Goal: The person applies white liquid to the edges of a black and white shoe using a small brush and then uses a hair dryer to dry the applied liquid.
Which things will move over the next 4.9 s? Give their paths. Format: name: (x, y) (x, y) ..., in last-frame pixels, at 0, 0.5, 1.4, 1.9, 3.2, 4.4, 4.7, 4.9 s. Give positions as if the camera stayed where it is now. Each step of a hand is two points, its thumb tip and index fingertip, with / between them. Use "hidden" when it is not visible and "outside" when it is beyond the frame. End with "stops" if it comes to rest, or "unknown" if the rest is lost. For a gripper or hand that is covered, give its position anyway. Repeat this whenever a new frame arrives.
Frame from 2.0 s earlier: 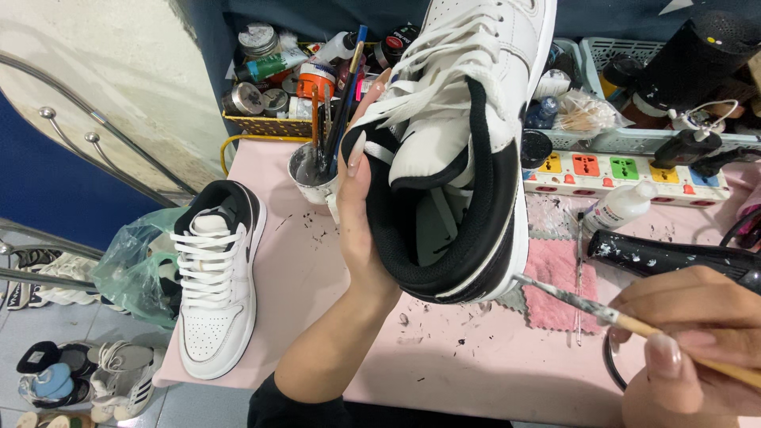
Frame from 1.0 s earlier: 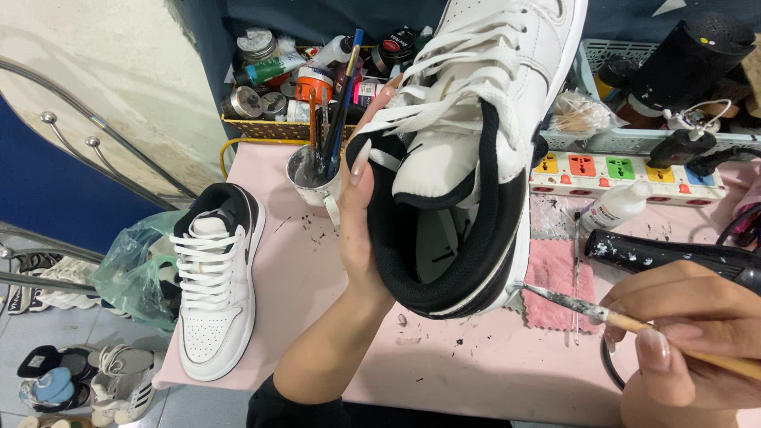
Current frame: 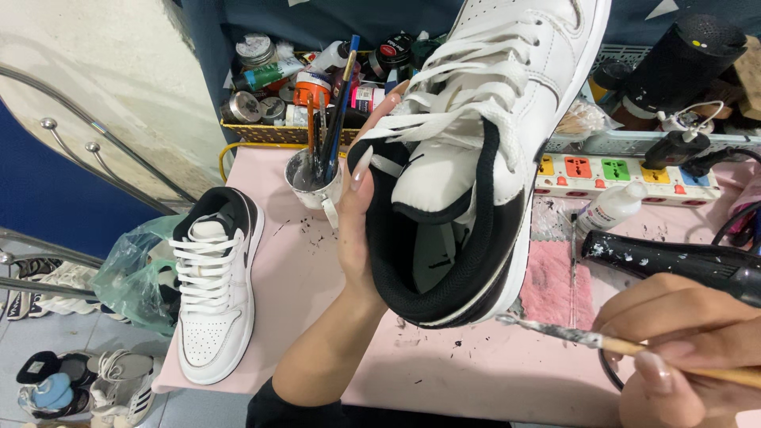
black and white sneaker: (468, 155) (467, 153) (476, 156) (483, 159) (498, 142) (516, 149) (511, 143) (510, 141)
small paintbrush with wooden and blue handle: (654, 354) (656, 353) (671, 332) (672, 324) (690, 330) (658, 354) (708, 326) (665, 344)
left hand: (361, 172)/(395, 107) (365, 171)/(391, 107) (367, 175)/(404, 104) (370, 182)/(409, 112) (359, 153)/(409, 92) (387, 149)/(439, 100) (386, 145)/(435, 94) (385, 143)/(434, 94)
right hand: (643, 346)/(681, 337) (632, 337)/(655, 343) (669, 332)/(692, 310) (660, 312)/(693, 297) (696, 325)/(705, 312) (593, 289)/(649, 303) (645, 261)/(697, 272) (598, 279)/(641, 281)

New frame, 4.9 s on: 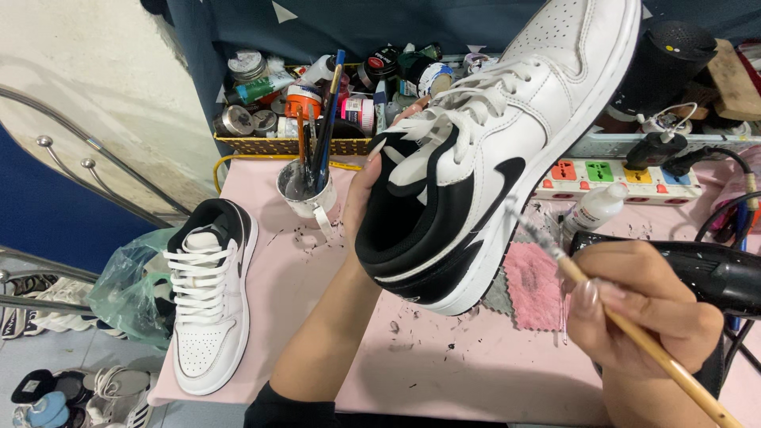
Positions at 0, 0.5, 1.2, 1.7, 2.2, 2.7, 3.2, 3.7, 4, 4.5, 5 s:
black and white sneaker: (492, 149) (482, 148) (452, 169) (439, 215) (412, 245) (414, 252) (417, 242) (421, 227) (419, 235) (433, 234) (433, 241)
small paintbrush with wooden and blue handle: (636, 335) (631, 337) (616, 318) (544, 338) stops
black hair dryer: (708, 273) (708, 273) (708, 273) (726, 290) outside outside outside (750, 359) (741, 337) (736, 334) (733, 332)
left hand: (374, 153)/(420, 105) (371, 151)/(418, 103) (365, 175)/(400, 141) (372, 242)/(379, 208) (367, 286)/(349, 239) (368, 290)/(353, 243) (361, 281)/(357, 241) (360, 271)/(371, 228) (350, 273)/(368, 224) (349, 274)/(374, 220) (349, 274)/(378, 221)
right hand: (578, 277)/(617, 278) (574, 277)/(631, 288) (591, 282)/(597, 263) (684, 329)/(754, 325) (700, 350)/(722, 358) (705, 384)/(747, 375) (722, 378)/(754, 356) (724, 365)/(743, 349) (719, 357)/(736, 343) (717, 352)/(737, 340) (716, 346)/(739, 337)

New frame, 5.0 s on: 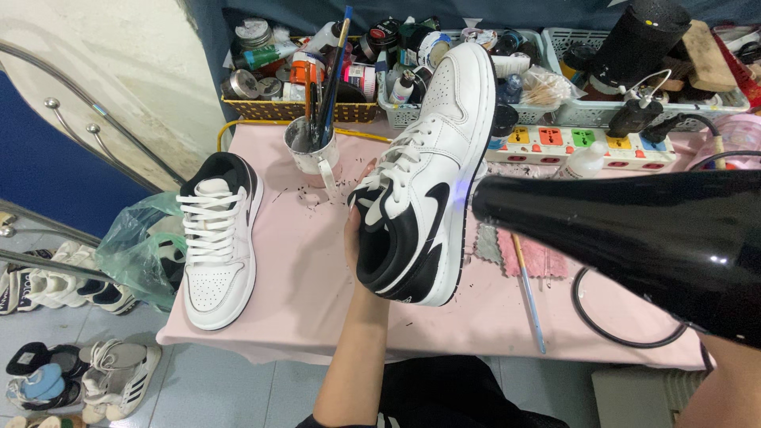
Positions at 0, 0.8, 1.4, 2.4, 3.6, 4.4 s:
black hair dryer: (678, 246) (685, 230) (677, 240) (677, 229) (644, 207) (637, 209)
left hand: (351, 203)/(376, 161) (345, 208)/(371, 167) (344, 204)/(373, 166) (345, 206)/(370, 171) (351, 198)/(371, 169) (379, 182)/(387, 148)
right hand: (668, 273)/(686, 262) (672, 268)/(692, 260) (668, 267)/(689, 261) (665, 250)/(687, 248) (627, 257)/(643, 250) (462, 274)/(463, 222)

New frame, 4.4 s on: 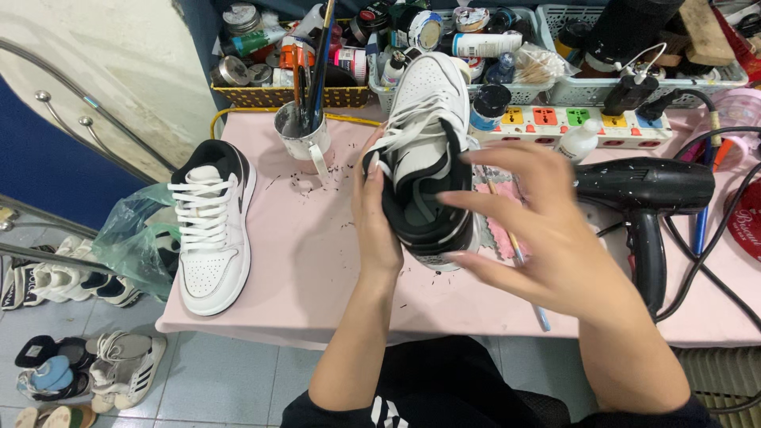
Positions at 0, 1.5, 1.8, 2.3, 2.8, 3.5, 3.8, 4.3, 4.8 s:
black and white sneaker: (428, 157) (407, 189) (413, 194) (446, 199) (435, 190) (414, 191) (399, 193) (398, 185) (428, 183)
left hand: (373, 165)/(380, 131) (369, 199)/(419, 157) (362, 193)/(422, 150) (350, 205)/(406, 157) (365, 229)/(388, 178) (372, 248)/(393, 189) (381, 260)/(407, 197) (386, 277)/(389, 205) (274, 240)/(214, 172)
right hand: (457, 254)/(457, 201) (388, 185)/(418, 165) (425, 200)/(442, 181) (544, 218)/(540, 208) (549, 211)/(527, 210) (487, 244)/(516, 208) (481, 237)/(496, 189) (491, 243)/(503, 186) (501, 207)/(510, 177)

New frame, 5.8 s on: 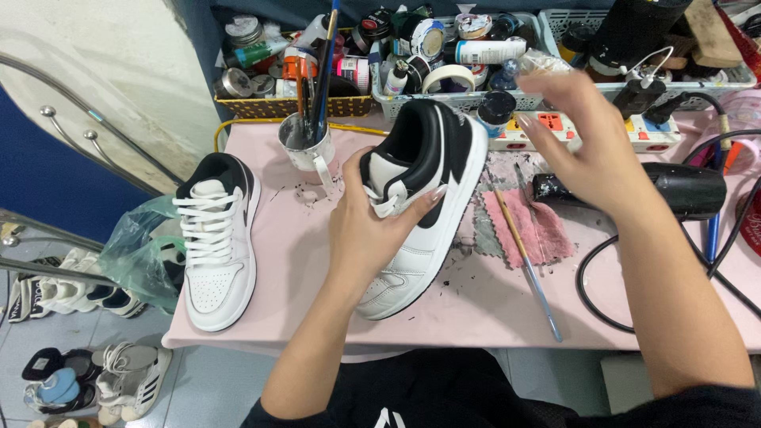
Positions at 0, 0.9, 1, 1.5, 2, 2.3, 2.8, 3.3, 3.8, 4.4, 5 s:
black and white sneaker: (422, 208) (407, 200) (405, 200) (399, 199) (401, 198) (400, 197) (395, 151) (410, 108) (402, 102) (400, 102) (409, 100)
small paintbrush with wooden and blue handle: (523, 253) (545, 237) (551, 205) (579, 135) (548, 101) (517, 116) (587, 87) (514, 129) (593, 94) (513, 112) (614, 117)
left hand: (433, 198)/(376, 155) (418, 173)/(362, 148) (417, 172)/(361, 150) (413, 167)/(357, 151) (410, 168)/(357, 154) (411, 169)/(359, 154) (411, 132)/(340, 99) (427, 96)/(350, 49) (413, 90)/(332, 41) (413, 91)/(331, 36) (422, 109)/(344, 36)
right hand: (517, 131)/(524, 91) (542, 218)/(530, 199) (567, 184)/(546, 177) (543, 121)/(536, 115) (496, 149)/(497, 142) (477, 155)/(483, 147) (534, 117)/(537, 118) (478, 161)/(483, 154) (565, 119)/(563, 122) (483, 165)/(488, 158) (632, 131)/(624, 127)

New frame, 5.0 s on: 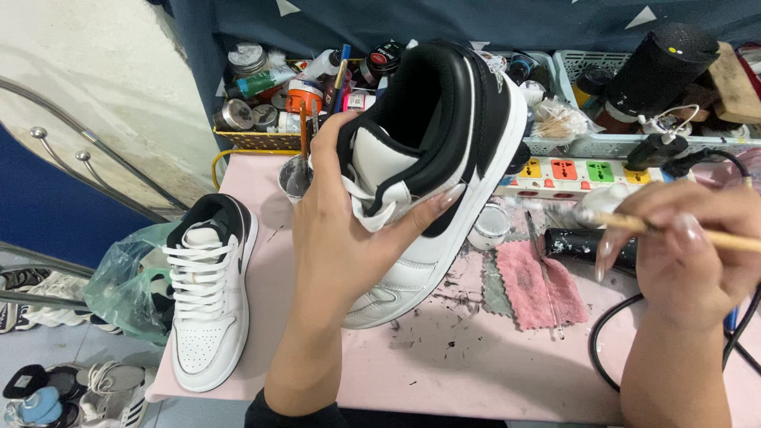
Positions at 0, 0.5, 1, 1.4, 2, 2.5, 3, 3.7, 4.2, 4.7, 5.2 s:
black and white sneaker: (428, 184) (437, 194) (438, 193) (440, 193) (442, 195) (444, 197) (447, 199) (448, 201) (450, 201) stops
small paintbrush with wooden and blue handle: (672, 231) (645, 302) (620, 328) (623, 333) (627, 330) (647, 315) (649, 313) (655, 311) (639, 323) (658, 309) (661, 314)
left hand: (443, 195)/(358, 111) (452, 216)/(363, 117) (455, 214)/(366, 120) (456, 217)/(369, 119) (459, 218)/(368, 119) (463, 223)/(371, 121) (465, 223)/(373, 120) (465, 224)/(372, 122) (464, 226)/(373, 124) (466, 230)/(374, 127) (470, 232)/(373, 125)
right hand: (681, 224)/(670, 217) (629, 286)/(644, 281) (592, 296)/(609, 297) (591, 296)/(608, 299) (597, 294)/(620, 297) (613, 279)/(647, 280) (629, 284)/(654, 287) (623, 281)/(663, 285) (617, 293)/(648, 293) (627, 276)/(671, 278) (634, 277)/(674, 282)

